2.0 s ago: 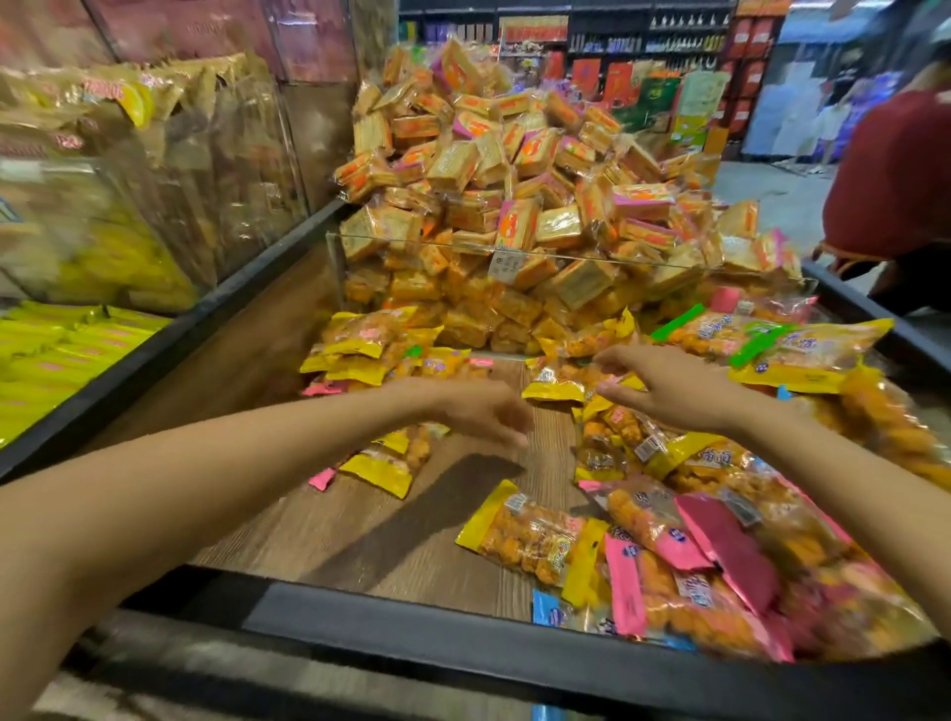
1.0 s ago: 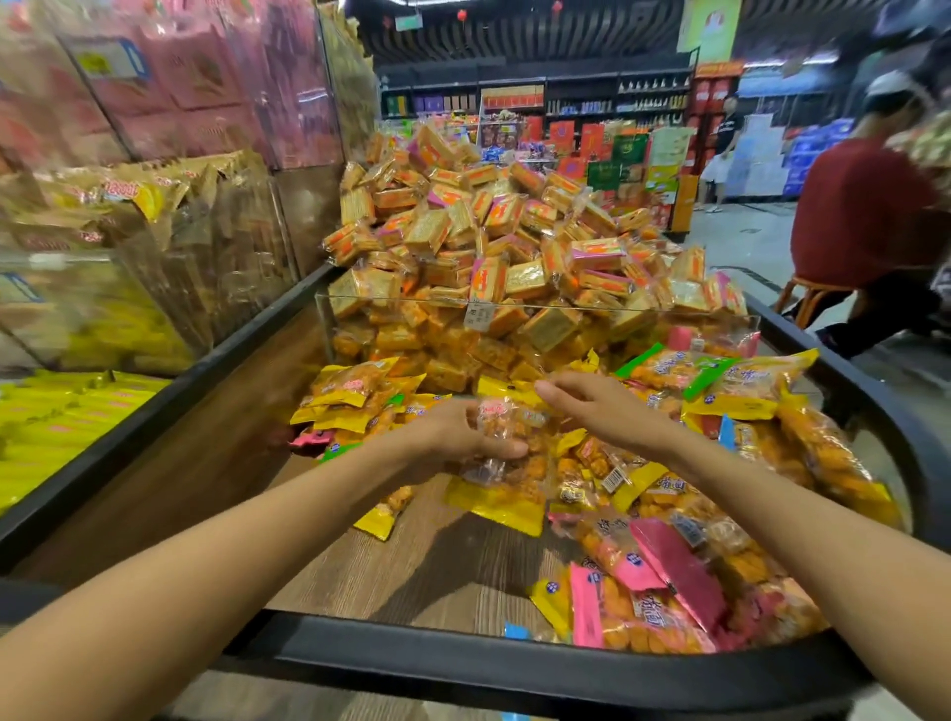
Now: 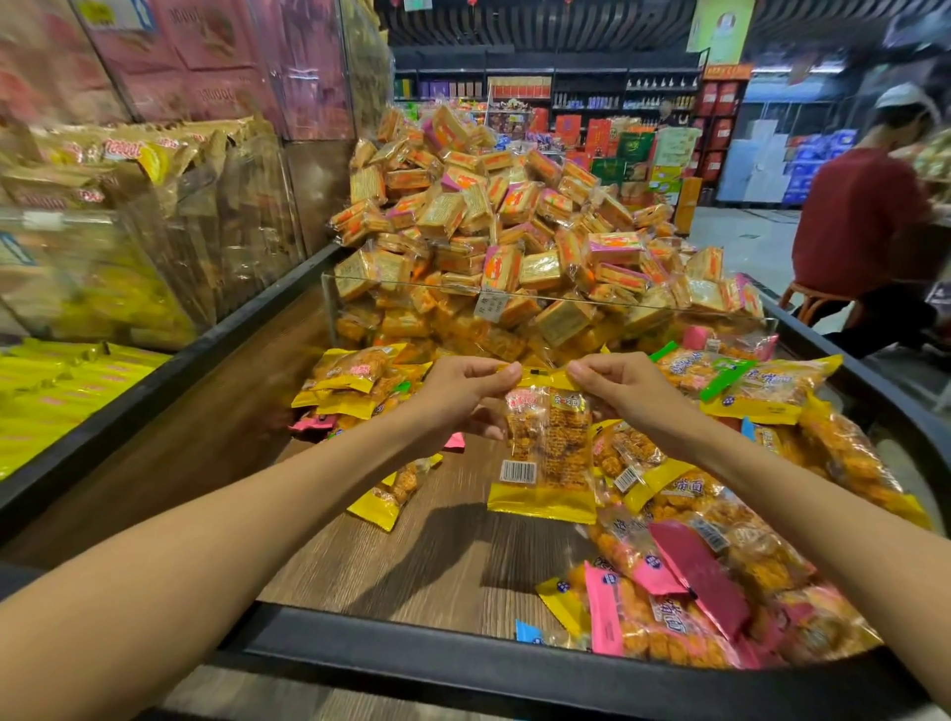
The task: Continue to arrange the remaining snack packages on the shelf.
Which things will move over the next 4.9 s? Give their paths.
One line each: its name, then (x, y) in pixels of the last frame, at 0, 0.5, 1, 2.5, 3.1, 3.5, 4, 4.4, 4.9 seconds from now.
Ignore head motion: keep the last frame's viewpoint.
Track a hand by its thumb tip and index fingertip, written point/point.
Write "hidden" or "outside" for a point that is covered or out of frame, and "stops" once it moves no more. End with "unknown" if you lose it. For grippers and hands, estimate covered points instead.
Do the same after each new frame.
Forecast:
yellow-edged snack packet: (547, 443) (530, 381) (534, 374) (366, 344) (334, 351) stops
yellow-edged snack packet: (540, 411) (540, 411) (540, 411) (540, 411) (551, 411) (532, 424) (542, 415) (549, 418) (545, 432)
left hand: (521, 367)/(528, 384) (503, 333)/(508, 353) (520, 442)/(514, 397) (356, 306)/(355, 318) (549, 397)/(521, 401) (546, 409)/(529, 409) (568, 418)/(537, 397) (546, 391)/(534, 388) (525, 371)/(524, 394)
right hand: (566, 361)/(581, 400) (558, 450)/(547, 420) (558, 442)/(570, 419) (616, 395)/(608, 385) (598, 400)/(591, 382) (595, 403)/(586, 390) (565, 372)/(551, 397) (555, 381)/(559, 409) (559, 367)/(557, 399)

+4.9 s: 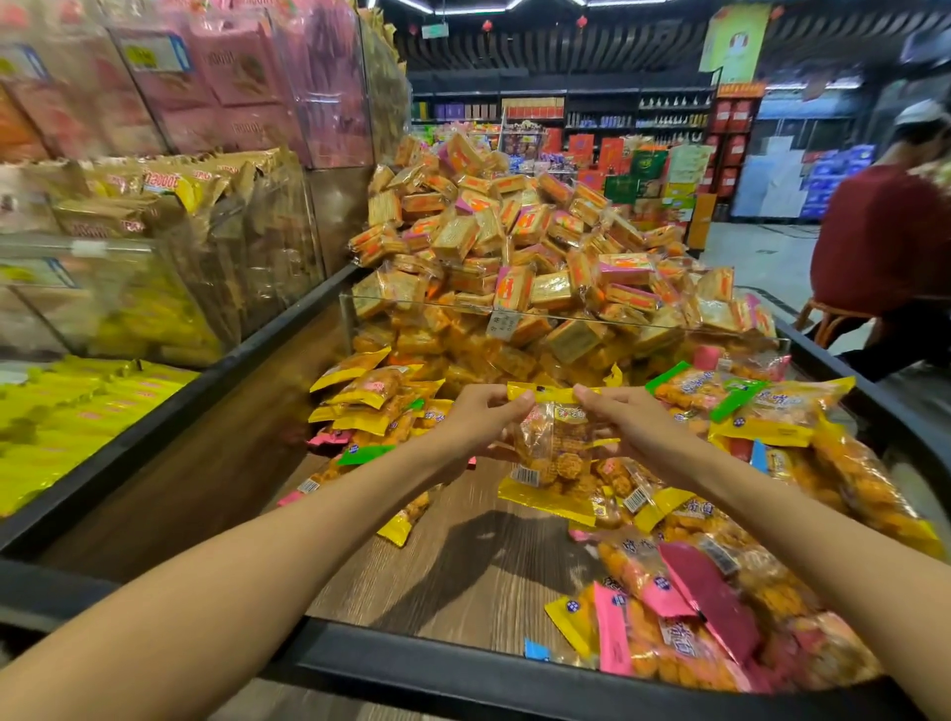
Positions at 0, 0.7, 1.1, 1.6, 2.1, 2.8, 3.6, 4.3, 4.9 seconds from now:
yellow-edged snack packet: (554, 452) (553, 398) (548, 404) (529, 412) (550, 428) (529, 420) (452, 451) (446, 503) (446, 503)
left hand: (535, 391)/(534, 414) (541, 442)/(537, 418) (544, 408)/(538, 414) (535, 377)/(545, 386) (540, 377)/(537, 403) (509, 355)/(527, 378) (446, 452)/(438, 426) (546, 411)/(532, 389) (553, 397)/(547, 391)
right hand: (569, 388)/(566, 420) (559, 441)/(546, 416) (556, 445)/(542, 409) (552, 391)/(548, 394) (579, 376)/(574, 401) (545, 455)/(532, 424) (577, 432)/(570, 420) (628, 409)/(618, 395) (614, 413)/(607, 399)

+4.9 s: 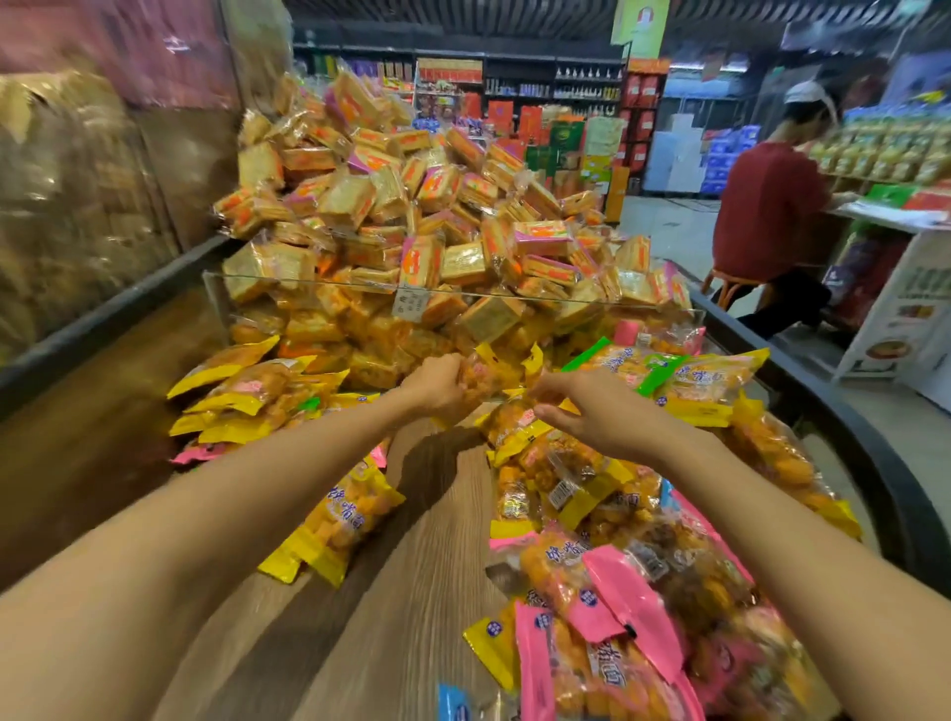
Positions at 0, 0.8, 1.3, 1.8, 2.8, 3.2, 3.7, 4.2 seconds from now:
yellow-edged snack packet: (483, 375) hidden hidden hidden (299, 420) (402, 457) (373, 495) (382, 417)
left hand: (466, 384)/(460, 377) (423, 371)/(443, 398) (404, 347)/(408, 406) (441, 455)/(439, 398) (410, 378)/(417, 384) (451, 366)/(455, 394) (415, 354)/(442, 383) (428, 455)/(430, 357)
right hand: (530, 403)/(522, 386) (480, 362)/(471, 404) (460, 384)/(446, 398) (455, 482)/(437, 451) (440, 419)/(431, 401) (493, 345)/(480, 374) (480, 356)/(464, 392) (458, 455)/(442, 374)

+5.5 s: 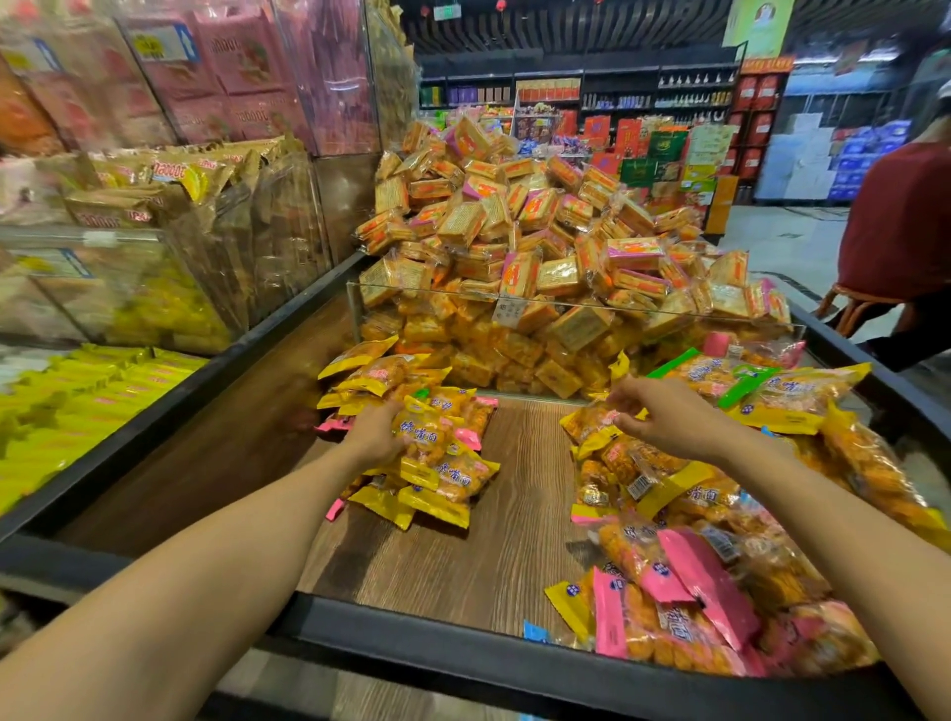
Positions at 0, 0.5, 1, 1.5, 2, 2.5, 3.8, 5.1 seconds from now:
yellow-edged snack packet: (584, 422) (584, 422) (599, 420) (564, 412) (509, 429) (502, 424) (495, 372) (473, 409)
left hand: (411, 438)/(398, 402) (551, 385)/(534, 404) (612, 414)/(602, 421) (560, 401)/(552, 405) (522, 415)/(498, 390) (501, 368)/(504, 387) (483, 444)/(480, 361) (490, 342)/(506, 368)
right hand: (610, 416)/(607, 397) (640, 399)/(632, 375) (624, 400)/(619, 369) (621, 410)/(619, 392) (529, 346)/(536, 366) (532, 356)/(526, 375) (531, 440)/(512, 387) (534, 350)/(521, 359)

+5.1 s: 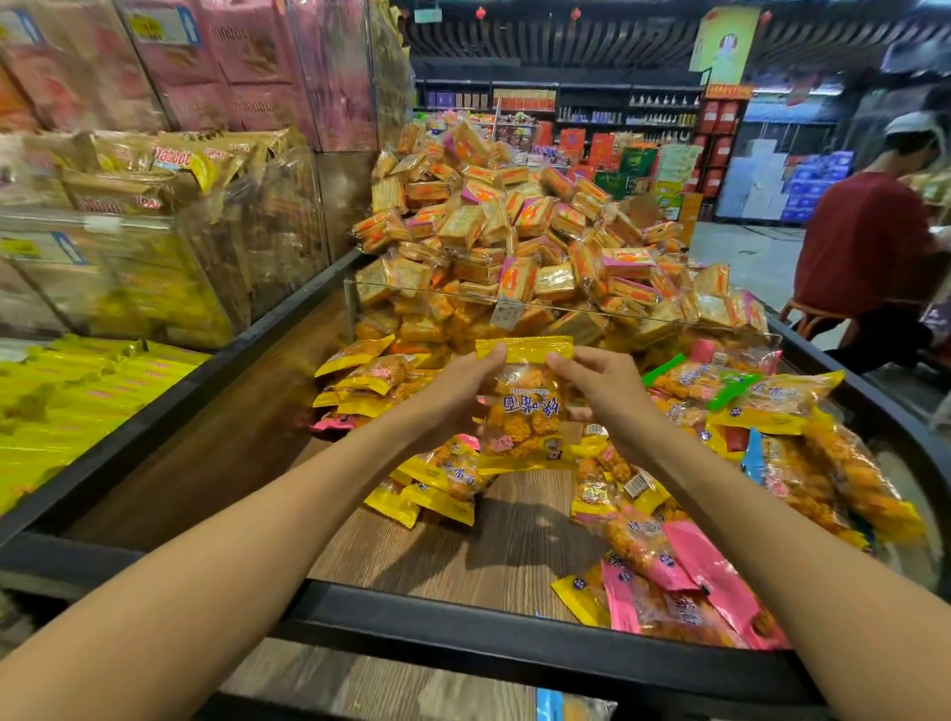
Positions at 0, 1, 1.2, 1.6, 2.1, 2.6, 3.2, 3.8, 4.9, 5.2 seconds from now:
yellow-edged snack packet: (525, 404) (498, 360) (407, 362) (387, 390) (398, 409) (305, 477) stops
pink-edged snack packet: (640, 544) (640, 544) (640, 544) (640, 544) (640, 544) (640, 544) (640, 545) (527, 444) (509, 414) (526, 389)
left hand: (510, 342)/(523, 368) (491, 377)/(475, 348) (412, 374)/(386, 347) (375, 403)/(363, 375) (364, 412)/(370, 383) (435, 391)/(427, 382) (626, 530)/(610, 522) (512, 434)/(504, 397) (483, 349)/(494, 371) (509, 432)/(512, 395)
right hand: (551, 352)/(536, 360) (533, 412)/(529, 384) (566, 398)/(561, 377) (644, 414)/(632, 386) (655, 426)/(648, 403) (673, 418)/(660, 394) (656, 420)/(646, 396) (583, 400)/(586, 389) (528, 479)/(507, 416) (543, 454)/(526, 411)

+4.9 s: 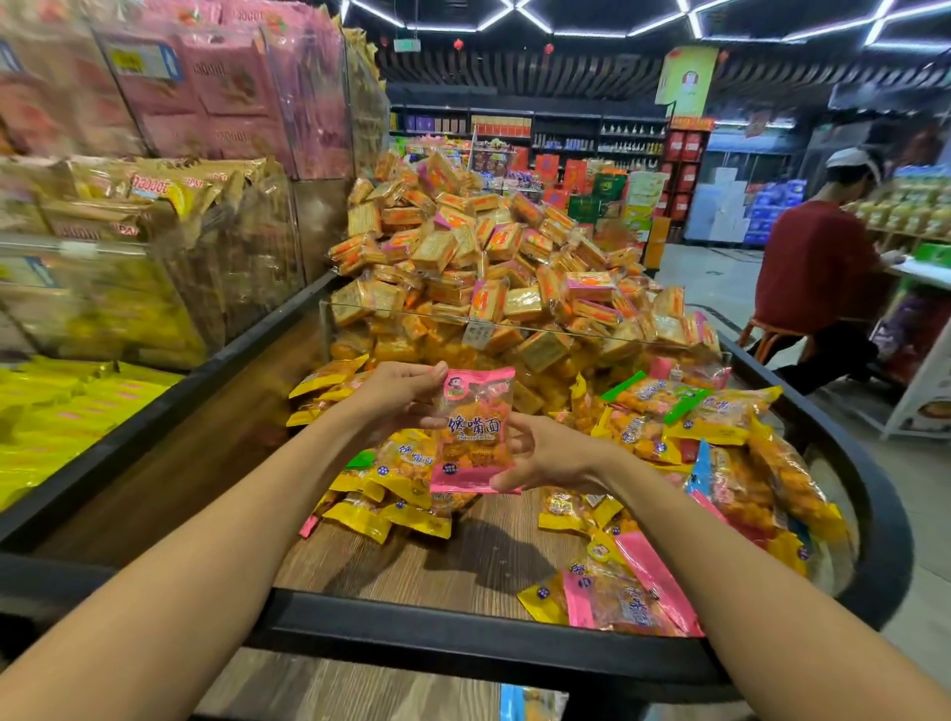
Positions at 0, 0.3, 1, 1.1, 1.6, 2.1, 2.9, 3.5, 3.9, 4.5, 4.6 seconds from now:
pink-edged snack packet: (474, 430) (489, 406) (480, 352) (465, 370) (503, 401) (495, 415) (478, 395) (387, 407) (378, 443) stops
left hand: (450, 369)/(461, 389) (474, 446)/(478, 412) (493, 362)/(505, 381) (487, 360)/(500, 378) (484, 366)/(507, 383) (479, 362)/(493, 380) (470, 361)/(475, 364) (396, 417)/(362, 394) (369, 443)/(351, 417) (526, 429)/(512, 434) (566, 437)/(559, 452)
right hand: (492, 490)/(473, 432) (507, 466)/(491, 426) (469, 420)/(487, 365) (465, 407)/(477, 365) (532, 364)/(517, 384) (523, 363)/(510, 388) (498, 449)/(510, 393) (552, 400)/(540, 389) (603, 444)/(602, 444) (621, 433)/(616, 427) (627, 429)/(621, 421)

